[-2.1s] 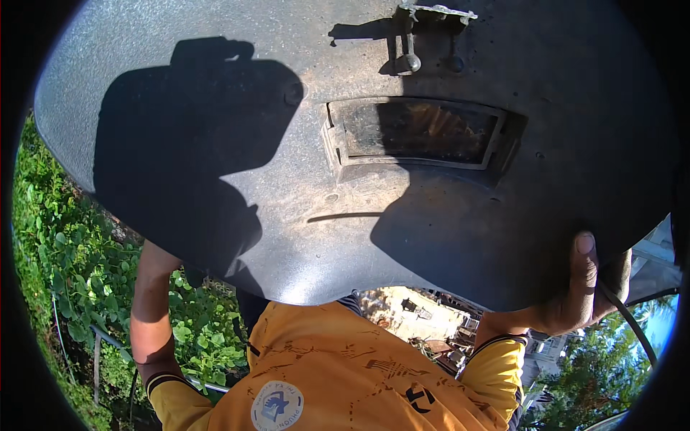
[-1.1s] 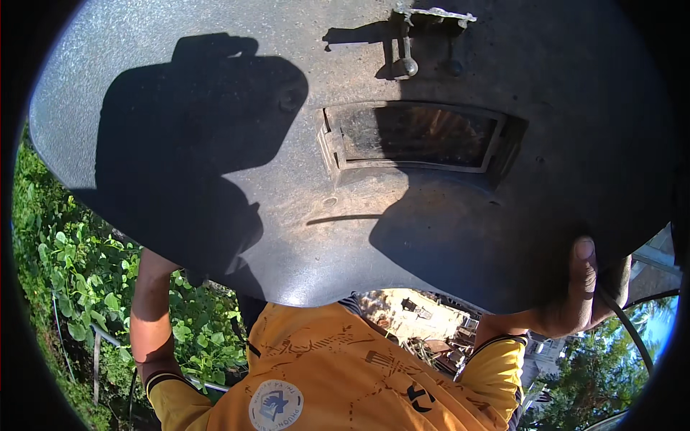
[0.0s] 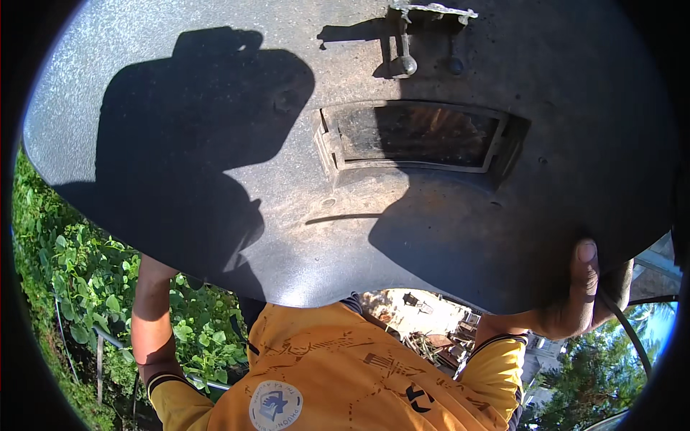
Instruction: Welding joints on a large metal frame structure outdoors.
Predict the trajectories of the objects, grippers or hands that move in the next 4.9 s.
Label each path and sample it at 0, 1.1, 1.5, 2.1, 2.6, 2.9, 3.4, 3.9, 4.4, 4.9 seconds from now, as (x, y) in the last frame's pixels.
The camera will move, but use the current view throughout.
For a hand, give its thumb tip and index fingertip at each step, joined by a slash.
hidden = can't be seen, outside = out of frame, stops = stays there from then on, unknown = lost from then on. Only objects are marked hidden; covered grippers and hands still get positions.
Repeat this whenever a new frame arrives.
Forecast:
dark grey handheld welding shield: (397, 136) (397, 136) (399, 138) (398, 137) (401, 134) (401, 135) (415, 120) (618, 219) (610, 199) (445, 138)
welding electrode holder with tan handle: hidden hidden hidden hidden hidden hidden hidden (227, 137) (251, 154) (246, 200)
spare welding rod: (630, 329) (632, 326) (633, 325) (631, 324) (631, 324) (631, 323) (634, 314) (637, 346) (644, 328) (629, 291)
right hand: (536, 304)/(557, 292) (566, 308)/(574, 283) (579, 364)/(593, 368) (603, 354)/(622, 347) (624, 301)/(641, 277) (624, 269)/(634, 240) (603, 238)/(606, 211) (637, 272)/(634, 256) (632, 258)/(634, 240) (589, 237)/(587, 213)

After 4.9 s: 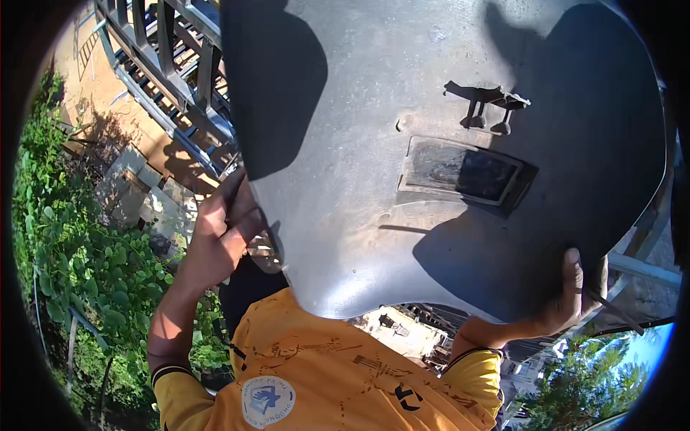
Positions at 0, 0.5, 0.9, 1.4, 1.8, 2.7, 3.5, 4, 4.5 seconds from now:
dark grey handheld welding shield: (447, 162) (421, 146) (411, 154) (408, 156) (407, 154) (559, 190) (432, 165) (415, 149) (392, 167)
welding electrode holder with tan handle: (244, 201) hidden hidden hidden hidden (251, 149) (247, 220) hidden hidden
spare welding rod: (615, 310) (620, 314) (620, 317) (623, 315) (622, 315) (628, 351) (614, 303) (615, 303) (603, 310)
left hand: (253, 227)/(252, 190) (234, 251)/(233, 220) (226, 243)/(221, 210) (193, 220)/(190, 201) (233, 250)/(231, 214) (242, 211)/(242, 174) (262, 233)/(264, 196) (241, 255)/(243, 222) (242, 264)/(239, 220)
right hand: (577, 261)/(576, 240) (579, 250)/(580, 228) (571, 250)/(575, 228) (571, 246)/(578, 226) (571, 243)/(582, 222) (605, 283)/(622, 272) (571, 262)/(599, 250) (495, 272)/(568, 241) (507, 263)/(578, 234)

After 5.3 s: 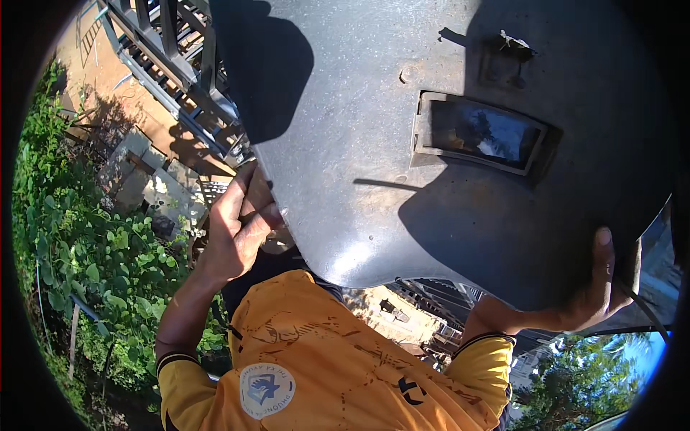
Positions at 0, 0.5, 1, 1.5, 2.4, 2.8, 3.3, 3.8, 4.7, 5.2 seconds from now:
dark grey handheld welding shield: (458, 127) (599, 253) (586, 223) (428, 126) (423, 126) (427, 128) (586, 177) (623, 227) (458, 135) (462, 137)
welding electrode holder with tan handle: (257, 192) (279, 143) (316, 151) hidden hidden hidden (284, 149) (311, 156) hidden hidden
spare welding rod: (645, 309) (638, 364) (644, 347) (645, 274) (644, 280) (646, 288) hidden hidden hidden (649, 328)
left hand: (275, 216)/(272, 178) (275, 205)/(261, 160) (308, 212)/(296, 167) (303, 232)/(304, 196) (308, 235)/(319, 197) (315, 234)/(324, 199) (284, 206)/(277, 169) (303, 211)/(293, 175) (308, 216)/(317, 199) (303, 221)/(313, 202)
right hand: (597, 277)/(629, 260) (616, 291)/(647, 290) (613, 287)/(629, 274) (586, 213)/(603, 176) (589, 215)/(608, 181) (592, 221)/(613, 190) (617, 282)/(639, 277) (633, 315)/(651, 298) (610, 286)/(627, 261) (616, 304)/(630, 280)

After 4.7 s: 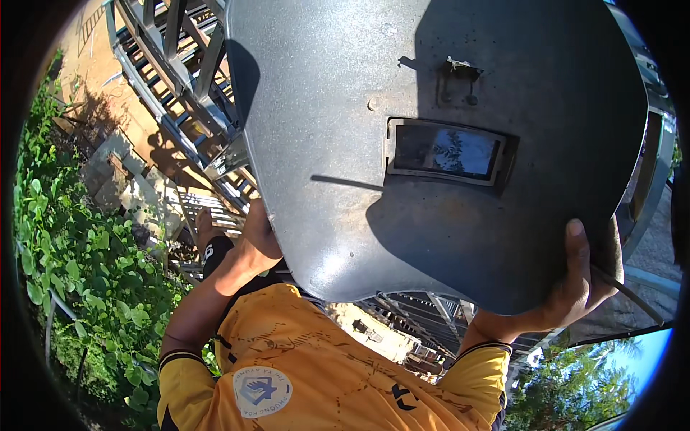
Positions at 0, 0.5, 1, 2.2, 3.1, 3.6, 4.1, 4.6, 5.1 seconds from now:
dark grey handheld welding shield: (442, 145) (443, 149) (578, 227) (446, 257) (333, 272) (350, 272) (338, 260) (309, 269) (307, 267)
welding electrode holder with tan handle: hidden hidden (254, 154) (212, 191) (197, 248) (199, 232) (198, 217) (238, 186) (228, 162)
spare welding rod: (632, 296) (626, 296) (615, 344) (493, 330) (376, 312) (379, 320) (377, 298) (353, 289) hidden
left hand: (302, 219)/(311, 202) (299, 221)/(309, 204) (273, 208)/(257, 171) (233, 197)/(224, 181) (206, 249)/(202, 224) (212, 239)/(212, 214) (202, 234)/(209, 198) (243, 220)/(234, 193) (217, 204)/(198, 178)
right hand: (580, 262)/(592, 239) (589, 280)/(599, 260) (598, 296)/(603, 277) (474, 301)/(487, 294) (359, 305)/(367, 300) (365, 309)/(370, 304) (365, 289)/(370, 282) (343, 287)/(345, 277) (338, 291)/(341, 281)

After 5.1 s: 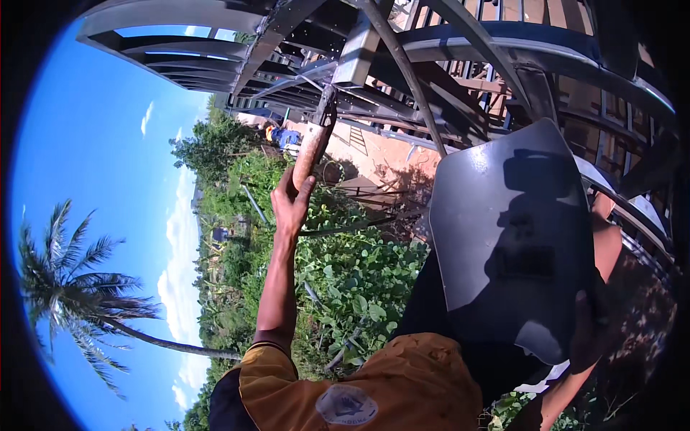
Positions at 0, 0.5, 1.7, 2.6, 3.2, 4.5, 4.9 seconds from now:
dark grey handheld welding shield: (514, 242) (502, 257) (528, 249) (527, 259) stops
welding electrode holder with tan handle: (313, 145) (313, 147) (299, 105) (290, 97) stops
spare welding rod: hidden hidden (562, 259) (571, 245) (559, 247) (551, 244) (552, 243)
left hand: (312, 177)/(300, 167) (313, 181)/(298, 169) (289, 140)/(279, 115) (288, 124)/(272, 109) (283, 121)/(271, 108) (288, 120)/(271, 111) (289, 121)/(272, 113)
right hand: (585, 297)/(596, 273) (564, 303)/(568, 278) (585, 273)/(595, 250) (591, 268)/(600, 242) (585, 274)/(588, 246) (572, 277)/(579, 250) (573, 269)/(576, 259)

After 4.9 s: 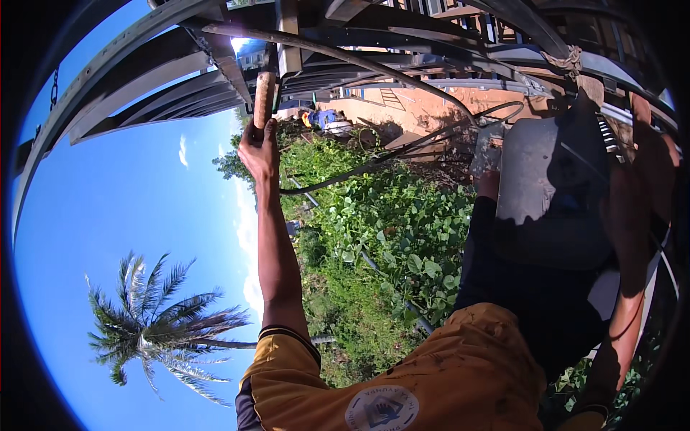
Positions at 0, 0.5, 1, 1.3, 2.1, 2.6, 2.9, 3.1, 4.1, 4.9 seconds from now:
right hand: (613, 189)/(614, 176) (613, 188)/(613, 172) (612, 189)/(609, 167) (612, 190)/(609, 171) (610, 187)/(610, 172) (611, 188)/(609, 171) (609, 185)/(608, 167) (611, 189)/(609, 170) (610, 188)/(607, 167) (608, 188)/(604, 163)

